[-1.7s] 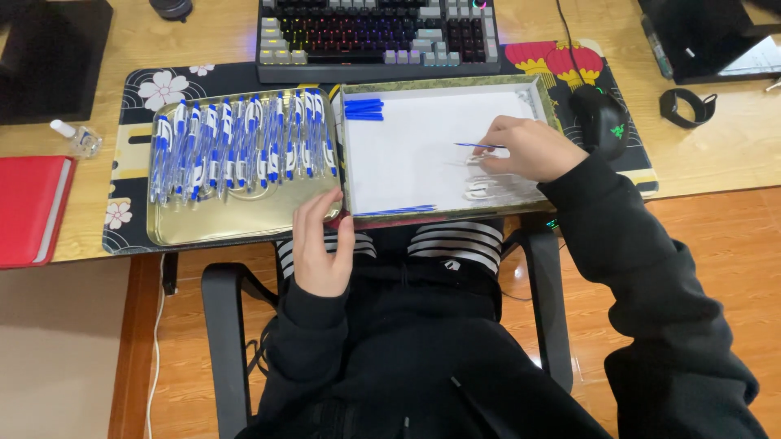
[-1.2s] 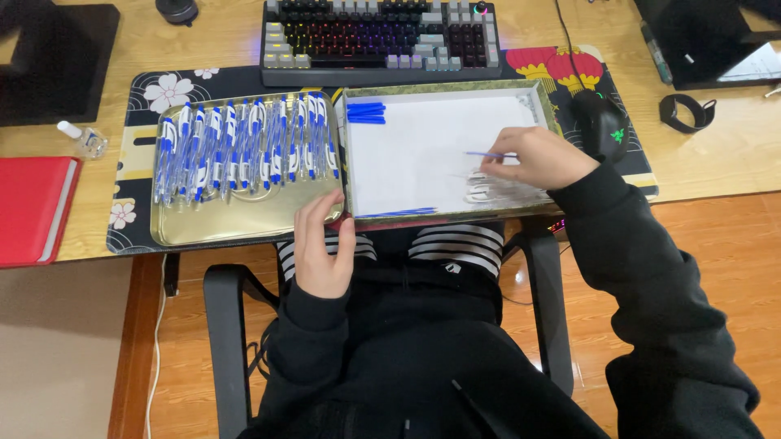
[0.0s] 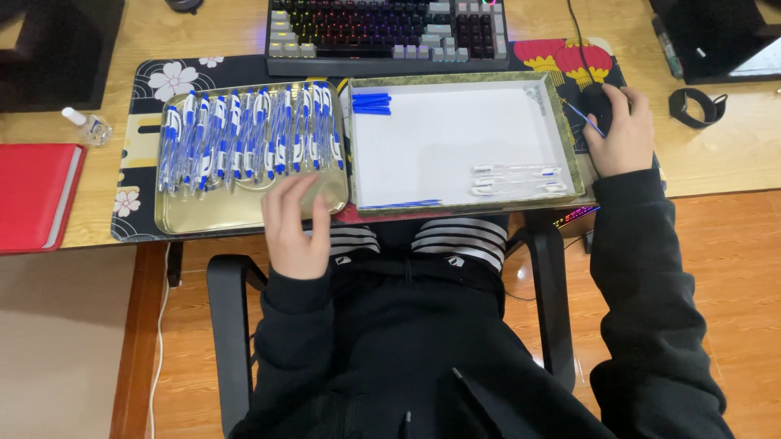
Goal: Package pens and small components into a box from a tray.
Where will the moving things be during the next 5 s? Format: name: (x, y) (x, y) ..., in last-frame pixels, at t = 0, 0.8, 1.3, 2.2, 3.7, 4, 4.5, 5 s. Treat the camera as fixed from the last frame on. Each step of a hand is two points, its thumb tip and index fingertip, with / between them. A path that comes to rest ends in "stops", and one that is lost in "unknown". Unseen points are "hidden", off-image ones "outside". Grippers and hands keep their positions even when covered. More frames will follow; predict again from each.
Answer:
clear pen with blue and white clip: (297, 128) (297, 128) (293, 128) (253, 160) (293, 231) (281, 224) (285, 217) (286, 219)
left hand: (318, 198)/(313, 175) (301, 164)/(292, 161) (295, 165)/(281, 155) (236, 189)/(237, 175) (280, 210)/(271, 211) (261, 204)/(278, 197) (279, 204)/(280, 179) (278, 204)/(281, 179)

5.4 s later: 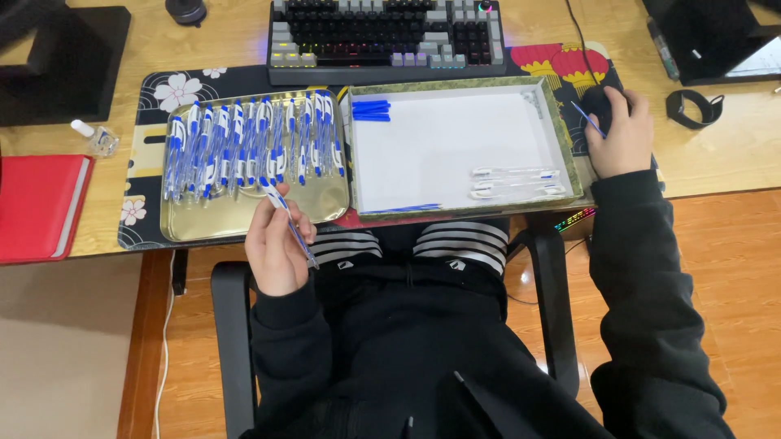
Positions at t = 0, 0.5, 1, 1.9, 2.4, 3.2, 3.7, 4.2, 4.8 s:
thin blue pen refill: (591, 122) (589, 124) (590, 123) (590, 123) (591, 124) (591, 122) (592, 123) (594, 121) (612, 179)
clear pen with blue and white clip: (290, 222) (290, 222) (300, 222) (310, 227) (302, 234) (294, 230) (293, 228) (304, 221) (379, 230)
left hand: (282, 210)/(287, 185) (281, 209)/(287, 185) (283, 209)/(288, 190) (298, 213)/(292, 205) (290, 211)/(293, 209) (279, 207)/(298, 207) (279, 207)/(293, 204) (284, 210)/(290, 208) (372, 223)/(370, 205)
right hand: (595, 118)/(607, 90) (592, 120)/(602, 91) (590, 119)/(604, 87) (591, 120)/(603, 90) (592, 124)/(606, 90) (593, 122)/(607, 91) (592, 121)/(607, 91) (592, 118)/(610, 83) (600, 150)/(568, 156)

